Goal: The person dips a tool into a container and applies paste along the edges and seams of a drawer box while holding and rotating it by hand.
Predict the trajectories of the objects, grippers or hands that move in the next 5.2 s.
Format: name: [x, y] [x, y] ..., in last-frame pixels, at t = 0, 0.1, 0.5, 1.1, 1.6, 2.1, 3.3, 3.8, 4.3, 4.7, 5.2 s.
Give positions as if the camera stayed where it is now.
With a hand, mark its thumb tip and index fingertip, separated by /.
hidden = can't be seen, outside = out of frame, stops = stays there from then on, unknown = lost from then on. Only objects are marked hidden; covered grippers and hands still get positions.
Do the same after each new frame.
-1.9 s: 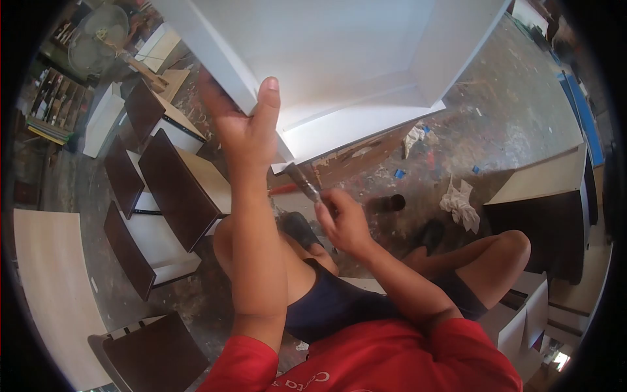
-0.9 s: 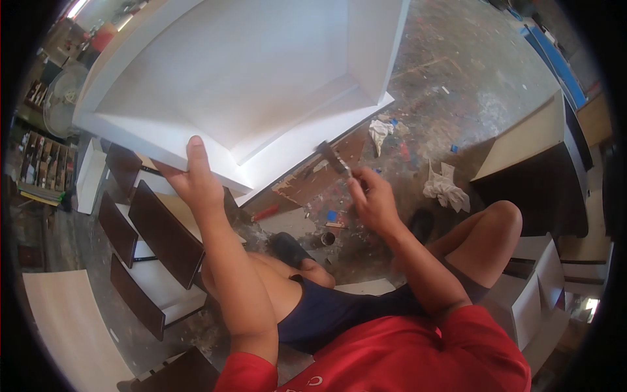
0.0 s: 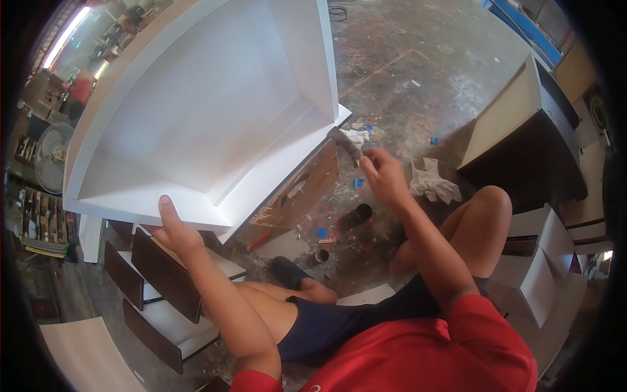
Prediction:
white drawer box with black slide rail: [211, 118] [212, 114] [214, 111] [207, 113] [204, 124] [200, 132] [203, 140] [203, 138] [208, 130] [206, 119] [207, 111]
flat narrow paste brush: [350, 148] [368, 127] [375, 122] [328, 175] [290, 200] [257, 242] [251, 238] [283, 208] [318, 175] [337, 160] [369, 128]
right hand: [366, 155]/[366, 154] [377, 141]/[377, 142] [384, 135]/[385, 138] [332, 186]/[329, 193] [300, 217]/[301, 221] [265, 256]/[271, 257] [265, 252]/[272, 252] [300, 218]/[305, 216] [335, 186]/[336, 184] [354, 167]/[355, 167] [378, 142]/[378, 145]

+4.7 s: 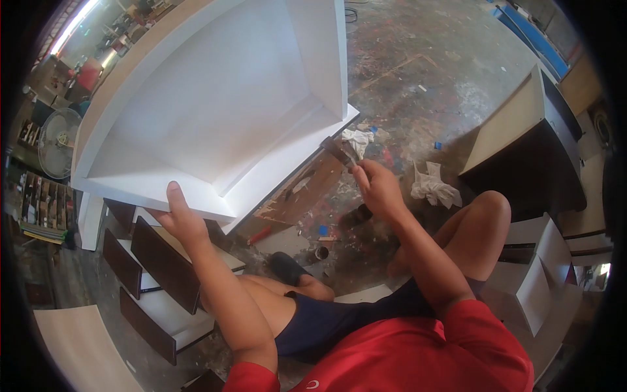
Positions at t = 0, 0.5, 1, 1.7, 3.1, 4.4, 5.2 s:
white drawer box with black slide rail: [218, 110] [219, 102] [232, 87] [249, 81] [226, 146] [220, 144] [203, 149]
flat narrow paste brush: [344, 158] [376, 129] [401, 105] [429, 112] [369, 214] [376, 233] [374, 230]
left hand: [169, 184]/[146, 178] [167, 184]/[149, 179] [174, 188]/[137, 188] outside [87, 107]/[125, 72] [162, 254]/[189, 149] [202, 191]/[205, 152]
right hand: [360, 165]/[361, 165] [384, 142]/[384, 146] [412, 121]/[410, 127] [442, 129]/[435, 135] [374, 214]/[376, 214] [381, 241]/[384, 240] [378, 241]/[381, 238]

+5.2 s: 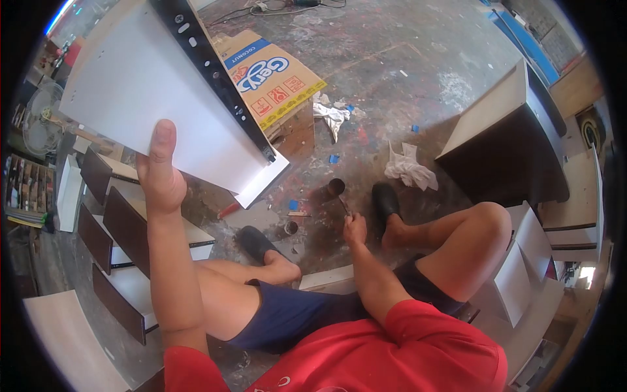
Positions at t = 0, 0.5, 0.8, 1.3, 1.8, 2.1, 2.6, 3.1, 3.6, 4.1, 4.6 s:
white drawer box with black slide rail: [171, 98] [174, 107] [171, 108] [176, 111] [179, 112] [180, 113] [170, 112] [160, 106] [164, 108] [178, 106] [183, 96]
flat narrow paste brush: [345, 206] [342, 196] [310, 188] [275, 207] [266, 224] [273, 216] [302, 185] [307, 183] [299, 186] [310, 174] [316, 168]
left hand: [160, 123]/[170, 93] [167, 123]/[182, 106] [168, 127]/[188, 111] [179, 138]/[195, 155] [179, 132]/[193, 156] [176, 133]/[190, 155] [176, 132]/[191, 151] [173, 143]/[186, 137] [165, 152]/[167, 122] [164, 149]/[160, 116] [171, 146]/[151, 131]
right hand: [349, 217]/[352, 215] [341, 205]/[346, 204] [317, 200]/[310, 202] [286, 223]/[283, 225] [280, 234]/[279, 234] [281, 234]/[280, 232] [312, 204]/[308, 203] [317, 198]/[318, 196] [321, 195]/[321, 192] [328, 188]/[328, 187] [328, 182]/[327, 185]

